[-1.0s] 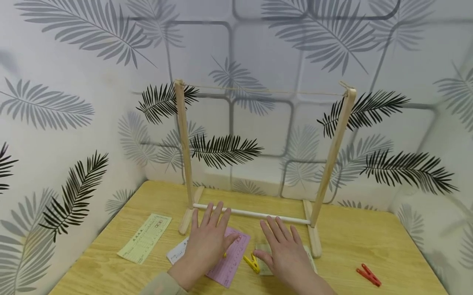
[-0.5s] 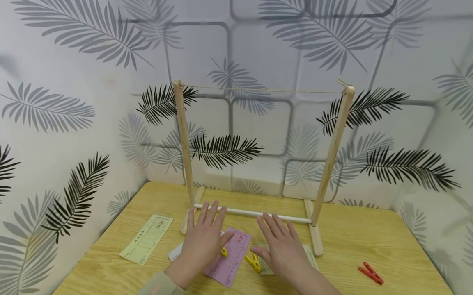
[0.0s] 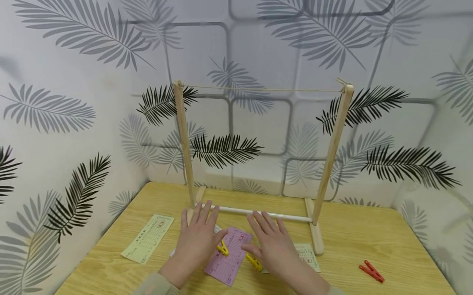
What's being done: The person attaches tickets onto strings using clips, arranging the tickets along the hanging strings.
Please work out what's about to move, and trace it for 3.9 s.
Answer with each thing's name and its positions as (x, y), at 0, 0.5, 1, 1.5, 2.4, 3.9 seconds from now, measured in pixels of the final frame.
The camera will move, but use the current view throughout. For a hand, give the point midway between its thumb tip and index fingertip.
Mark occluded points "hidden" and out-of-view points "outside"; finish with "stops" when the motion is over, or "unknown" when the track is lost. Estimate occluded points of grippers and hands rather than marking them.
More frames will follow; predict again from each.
left hand: (225, 213) (215, 212) (206, 212) (197, 211) (179, 213) (157, 223)
right hand: (246, 223) (235, 222) (229, 221) (227, 222) (223, 228) (225, 236)

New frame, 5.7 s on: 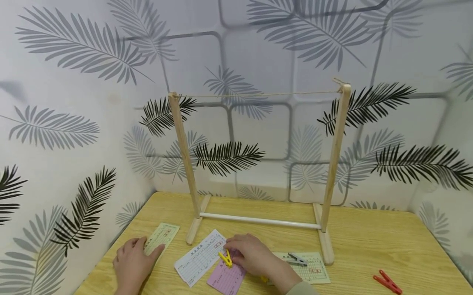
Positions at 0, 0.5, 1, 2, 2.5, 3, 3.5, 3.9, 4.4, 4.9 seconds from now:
pale yellow ticket: (155, 242) (152, 240) (150, 242) (153, 243) (150, 242) (147, 241) (139, 239) (128, 236) (112, 233) (107, 221)
yellow clip: (225, 258) (225, 258) (226, 259) (224, 258) (226, 248) (227, 243) (228, 239) (230, 234) (237, 213) (240, 186)
left hand: (163, 234) (162, 236) (159, 233) (159, 230) (158, 229) (157, 228) (157, 225) (158, 221) (166, 210) (178, 194)
right hand: (229, 245) (229, 246) (230, 246) (232, 250) (229, 240) (229, 231) (232, 227) (234, 223) (239, 203) (243, 178)

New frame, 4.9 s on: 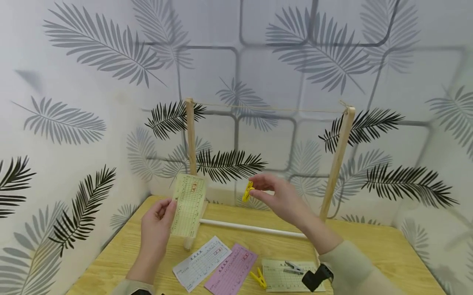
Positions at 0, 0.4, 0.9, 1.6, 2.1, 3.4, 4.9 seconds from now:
pale yellow ticket: (187, 206) (200, 189) (207, 170) (209, 156) (212, 149) (212, 141) (213, 138)
yellow clip: (248, 192) (245, 164) (237, 133) (225, 102) (217, 94) (212, 97) (218, 103)
left hand: (182, 197) (193, 182) (199, 164) (201, 153) (203, 146) (203, 139) (206, 137)
right hand: (249, 184) (247, 159) (239, 130) (227, 101) (221, 92) (215, 94) (220, 98)

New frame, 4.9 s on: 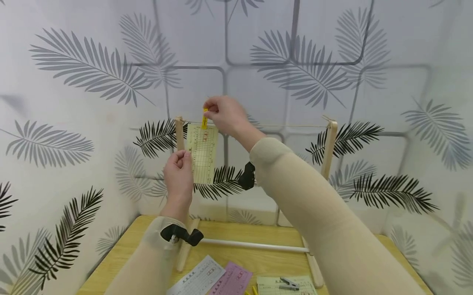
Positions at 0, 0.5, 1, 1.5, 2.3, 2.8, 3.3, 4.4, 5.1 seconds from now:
left hand: (195, 152) (195, 152) (194, 152) (193, 154) (187, 169) (187, 182) (192, 198) (199, 239) (203, 249)
right hand: (207, 114) (206, 115) (206, 116) (207, 117) (232, 128) (245, 154) (253, 195) (265, 248) (258, 262)

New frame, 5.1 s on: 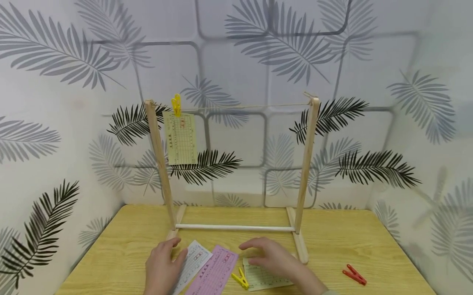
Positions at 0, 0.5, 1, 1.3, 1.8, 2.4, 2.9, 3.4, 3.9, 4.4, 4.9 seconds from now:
yellow clip: (241, 279) (241, 279) (241, 279) (241, 279) (241, 279) (241, 279) (241, 280) (238, 283) (234, 279) (235, 269) (235, 262)
left hand: (189, 237) (189, 239) (187, 244) (188, 247) (189, 250) (189, 252) (189, 253) (189, 253) (187, 254) (184, 249) (183, 242)
right hand: (244, 246) (241, 250) (238, 254) (238, 255) (237, 256) (239, 262) (239, 262) (240, 265) (242, 265) (243, 256) (243, 249)

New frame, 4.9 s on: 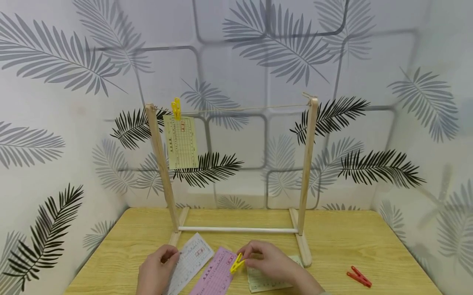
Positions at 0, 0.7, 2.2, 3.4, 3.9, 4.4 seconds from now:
white ticket: (188, 263) (189, 255) (203, 213) (208, 183) (209, 175) (212, 167)
yellow clip: (237, 264) (242, 248) (252, 184) (233, 123) (225, 113) (219, 105)
left hand: (185, 245) (183, 238) (195, 201) (201, 176) (202, 169) (205, 162)
right hand: (245, 251) (247, 236) (256, 180) (239, 120) (228, 107) (223, 100)

